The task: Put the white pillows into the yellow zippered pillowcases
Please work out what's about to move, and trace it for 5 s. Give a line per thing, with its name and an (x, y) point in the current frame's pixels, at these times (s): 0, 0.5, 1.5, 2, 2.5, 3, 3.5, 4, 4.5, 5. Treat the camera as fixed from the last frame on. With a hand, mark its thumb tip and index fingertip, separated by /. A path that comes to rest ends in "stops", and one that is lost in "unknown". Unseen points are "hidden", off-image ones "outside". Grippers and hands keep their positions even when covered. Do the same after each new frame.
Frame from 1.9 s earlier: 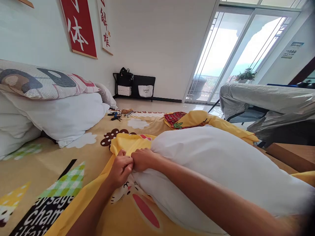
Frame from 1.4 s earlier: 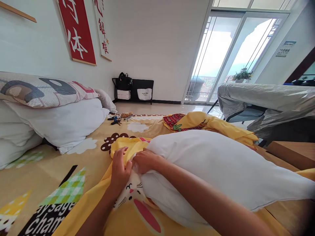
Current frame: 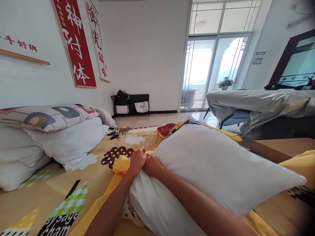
white pillow: (199, 176) (204, 177) (202, 162) (204, 171) (207, 182) (216, 195) (219, 201) (228, 213) (238, 214) (242, 212)
yellow rabbit-print pillowcase: (121, 200) (132, 209) (161, 217) (151, 221) (132, 205) (132, 212) (129, 218) (127, 203) (128, 201) (133, 201)
left hand: (144, 155)/(145, 155) (141, 167)/(141, 169) (149, 199)/(148, 203) (165, 198)/(160, 206) (159, 199)/(159, 204) (150, 181)/(150, 181) (149, 155)/(148, 155) (162, 175)/(162, 176) (164, 156)/(164, 154) (180, 165)/(180, 160)
right hand: (145, 165)/(145, 166) (161, 211)/(153, 193) (154, 176)/(147, 177) unknown

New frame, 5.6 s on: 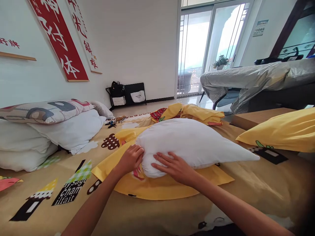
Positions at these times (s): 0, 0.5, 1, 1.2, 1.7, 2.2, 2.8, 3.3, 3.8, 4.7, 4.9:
white pillow: (187, 144) (183, 136) (185, 139) (185, 146) (184, 141) (192, 139) (185, 172) (189, 173) (195, 173) (192, 176) (207, 152)
yellow rabbit-print pillowcase: (135, 172) (139, 172) (141, 167) (136, 170) (136, 169) (135, 167) (118, 176) (118, 183) (123, 178) (118, 184) (117, 149)
left hand: (142, 153)/(144, 153) (145, 173)/(137, 174) (152, 147)/(149, 154) (146, 163)/(144, 168) (158, 173)/(153, 174) (158, 144)/(153, 153) (162, 203)/(155, 207) (132, 163)/(123, 170) (147, 151)/(144, 161) (146, 125)/(147, 127) (153, 104)/(153, 109)
right hand: (168, 166)/(153, 164) (148, 151)/(142, 153) (151, 151)/(148, 155) (161, 175)/(146, 172) (172, 151)/(163, 148) (157, 146)/(155, 149) (150, 151)/(145, 141) (138, 176)/(134, 167) (141, 171)/(137, 168) (168, 127)/(173, 128) (171, 106)/(176, 115)

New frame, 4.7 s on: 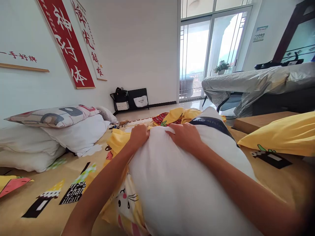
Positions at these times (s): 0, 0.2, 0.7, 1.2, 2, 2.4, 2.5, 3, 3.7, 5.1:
white pillow: (190, 177) (200, 152) (190, 148) (195, 152) (182, 140) (172, 139) (171, 138) (167, 135) (170, 134) (170, 134)
yellow rabbit-print pillowcase: (121, 184) (120, 150) (134, 146) (131, 150) (138, 138) (138, 139) (139, 138) (137, 142) (134, 141) (135, 143)
left hand: (147, 129)/(148, 130) (153, 110)/(153, 114) (158, 152)/(161, 155) (127, 167)/(125, 164) (113, 124)/(114, 125) (116, 128)/(112, 128) (115, 128)/(111, 130) (104, 131)/(105, 132) (91, 131)/(95, 132) (100, 137)/(101, 135)
right hand: (167, 130)/(172, 131) (168, 112)/(173, 119) (169, 148)/(171, 149) (162, 137)/(156, 133) (176, 121)/(180, 124) (163, 111)/(170, 115) (154, 107)/(159, 110) (117, 120)/(128, 122) (125, 121)/(134, 121) (125, 120)/(131, 124)

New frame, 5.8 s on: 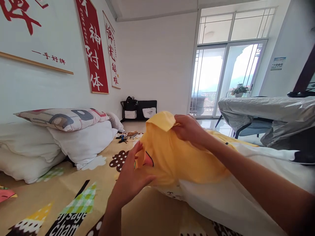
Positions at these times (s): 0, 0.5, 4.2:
white pillow: (234, 184) (247, 187) (233, 185)
yellow rabbit-print pillowcase: (177, 154) (183, 138) (171, 188)
left hand: (152, 171)/(139, 142) (149, 158)/(154, 153) unknown
right hand: (171, 125)/(172, 130) (193, 107)/(202, 114) (173, 183)/(176, 161)

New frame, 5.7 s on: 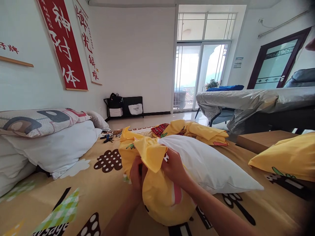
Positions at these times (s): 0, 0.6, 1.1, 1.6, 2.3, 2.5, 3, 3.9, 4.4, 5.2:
yellow rabbit-print pillowcase: (157, 178) (159, 179) (157, 180) (157, 180) (156, 179) (154, 181) (154, 177) (153, 179) (151, 176) (154, 181)
left hand: (146, 162)/(146, 163) (149, 164)/(150, 168) (144, 167)/(147, 170) (142, 178)/(141, 187) (146, 171)/(149, 170) (140, 167)/(142, 168) (130, 161)/(130, 161) (130, 167)/(133, 165) (119, 159)/(120, 164) (146, 164)/(147, 159)
right hand: (158, 155)/(159, 159) (161, 154)/(160, 155) (161, 156)/(162, 161) (161, 155)/(160, 157) (158, 158)/(156, 161) (156, 167)/(153, 163) (152, 183)/(159, 195) (161, 189)/(174, 200) (164, 206)/(175, 220) (164, 158)/(171, 171)

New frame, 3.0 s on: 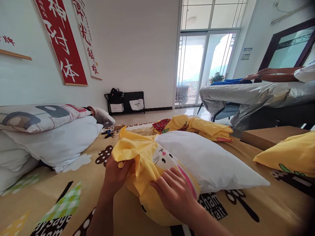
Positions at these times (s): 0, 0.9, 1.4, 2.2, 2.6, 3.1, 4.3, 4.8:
yellow rabbit-print pillowcase: (155, 174) (154, 176) (152, 173) (155, 178) (156, 180) (153, 181) (156, 180) (156, 181)
left hand: (130, 157)/(130, 157) (130, 163)/(133, 161) (118, 155)/(120, 161) (147, 160)/(148, 155) (147, 160)/(149, 160) (149, 159)/(150, 156) (156, 165)/(159, 163) (142, 162)/(144, 162)
right hand: (153, 180)/(161, 192) (162, 186)/(176, 197) (166, 203)/(177, 218) (166, 154)/(173, 168) (172, 156)/(168, 168) (160, 163)/(158, 167) (175, 179)/(178, 193) (166, 162)/(160, 161)

